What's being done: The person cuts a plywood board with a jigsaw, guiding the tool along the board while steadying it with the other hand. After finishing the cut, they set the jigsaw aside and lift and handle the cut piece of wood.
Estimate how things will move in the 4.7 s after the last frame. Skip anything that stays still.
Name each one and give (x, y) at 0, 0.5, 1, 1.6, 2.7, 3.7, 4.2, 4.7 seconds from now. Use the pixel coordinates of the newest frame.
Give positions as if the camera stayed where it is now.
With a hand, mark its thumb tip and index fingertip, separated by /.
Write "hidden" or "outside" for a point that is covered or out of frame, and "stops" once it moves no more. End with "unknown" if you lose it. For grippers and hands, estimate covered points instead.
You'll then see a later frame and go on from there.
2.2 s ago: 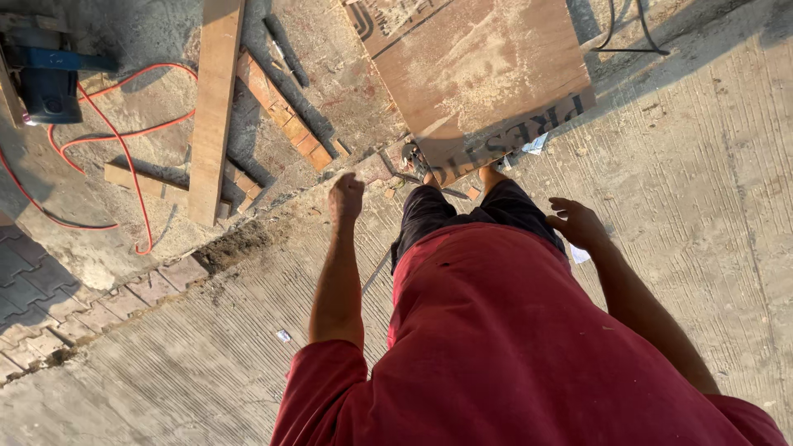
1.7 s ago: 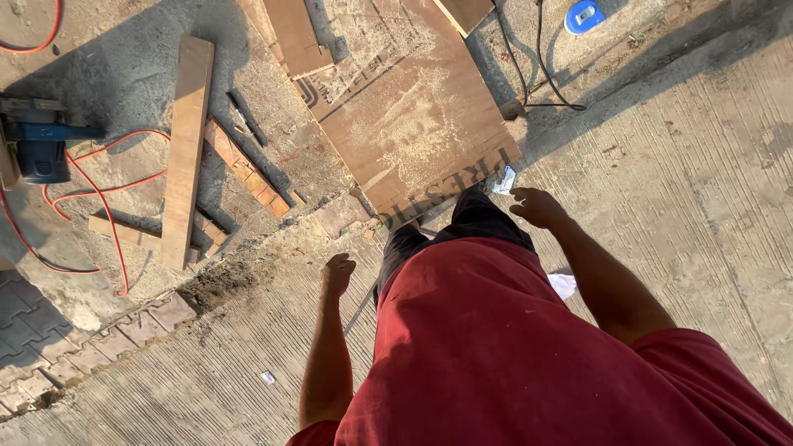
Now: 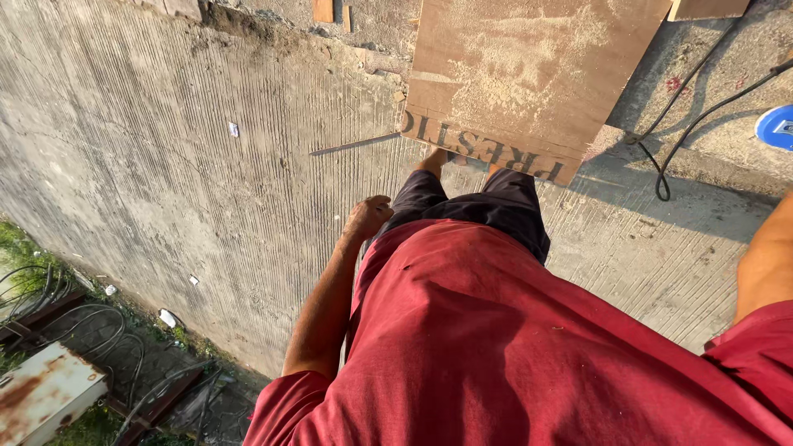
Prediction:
red corded jigsaw: hidden hidden (609, 301) (413, 320) (364, 175) (360, 146) (339, 131) (335, 116)
left hand: (395, 209)/(392, 196) (387, 187)/(388, 175) (351, 117)/(356, 104) (352, 69)/(362, 54) (307, 143)/(335, 132) (301, 170)/(347, 144) (286, 152)/(322, 132) (277, 135)/(316, 112)

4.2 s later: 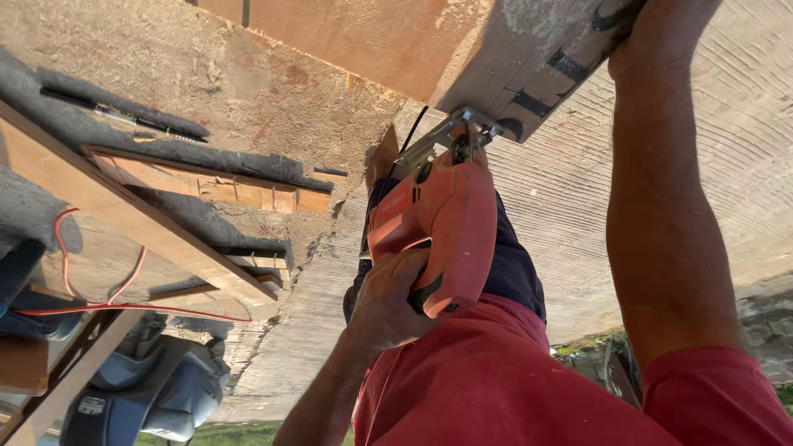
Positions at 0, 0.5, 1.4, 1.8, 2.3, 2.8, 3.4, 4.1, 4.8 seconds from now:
red corded jigsaw: (440, 223) (417, 220) (420, 217) (425, 215) (433, 219) (440, 218) (444, 218) (453, 218) (456, 213)
left hand: (447, 305)/(436, 252) (422, 305)/(406, 249) (404, 305)/(405, 246) (405, 300)/(407, 243) (433, 305)/(423, 245) (458, 313)/(436, 255) (461, 310)/(438, 258) (470, 303)/(450, 255) (462, 304)/(451, 262)

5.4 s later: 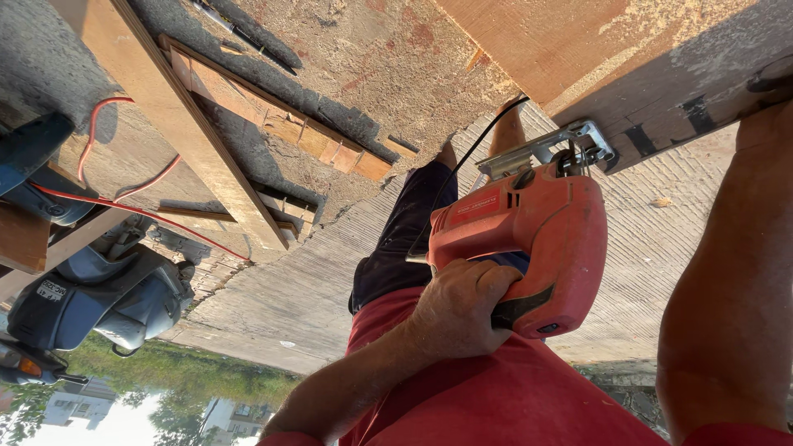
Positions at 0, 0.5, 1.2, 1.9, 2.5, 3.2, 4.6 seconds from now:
left hand: (509, 323)/(515, 279) (513, 323)/(518, 278) (517, 324)/(520, 278) (518, 324)/(522, 277) (521, 323)/(524, 277) (525, 321)/(526, 279) (521, 315)/(523, 275)
right hand: (778, 57)/(775, 32) (785, 60)/(779, 33) outside/(783, 36) outside/(789, 32) outside/(789, 30) outside/(792, 27) outside

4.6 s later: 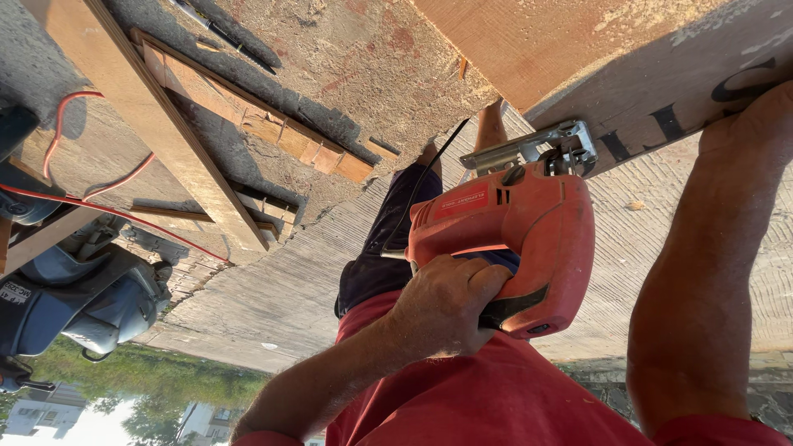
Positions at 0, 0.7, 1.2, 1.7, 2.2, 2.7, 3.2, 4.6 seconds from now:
left hand: (500, 317)/(501, 277) (499, 316)/(501, 275) (495, 315)/(501, 269) (489, 310)/(496, 268) (486, 308)/(492, 264) (485, 310)/(492, 268) (497, 316)/(496, 272) (491, 335)/(506, 282)
right hand: outside/(770, 35) outside/(772, 31) outside/(778, 15) outside outside outside outside outside

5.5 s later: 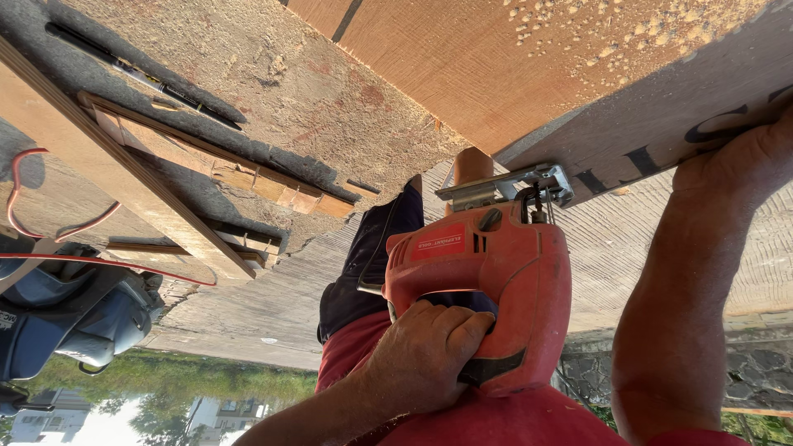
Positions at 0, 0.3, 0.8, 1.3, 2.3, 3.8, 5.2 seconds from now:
red corded jigsaw: (496, 266) (490, 263) (488, 260) (492, 260) (473, 254) (467, 267) (478, 266)
left hand: (478, 374)/(487, 318) (476, 370)/(480, 317) (476, 367)/(479, 315) (472, 362)/(479, 303) (443, 338)/(442, 301) (459, 363)/(445, 321) (466, 370)/(455, 324)
right hand: outside/(767, 54) outside/(772, 47) outside/(778, 46) outside (760, 22)/(721, 30) (717, 73)/(702, 69) (752, 97)/(732, 48)

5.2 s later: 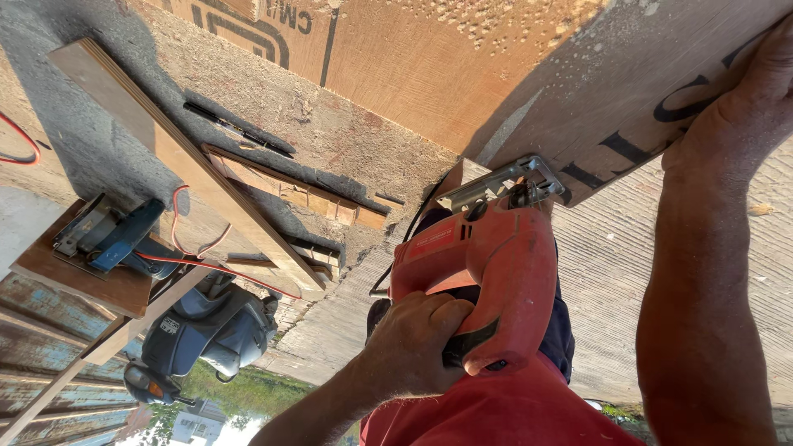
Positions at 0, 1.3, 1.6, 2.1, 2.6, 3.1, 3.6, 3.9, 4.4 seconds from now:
red corded jigsaw: (489, 260) (495, 264) (496, 263) (501, 265) (505, 266) (509, 265) (512, 266) (505, 265) (517, 267)
left hand: (481, 359)/(467, 313) (489, 370)/(477, 323) (489, 369)/(479, 320) (494, 372)/(484, 321) (500, 375)/(488, 322) (507, 374)/(493, 321) (507, 374)/(494, 322) (499, 374)/(491, 322) (521, 381)/(502, 325)
right hand: (766, 66)/(750, 23) (784, 63)/(750, 11) (785, 67)/(747, 10) (786, 68)/(751, 12) outside/(761, 12) (792, 66)/(755, 9) outside/(773, 9) outside/(776, 10) outside/(788, 4)

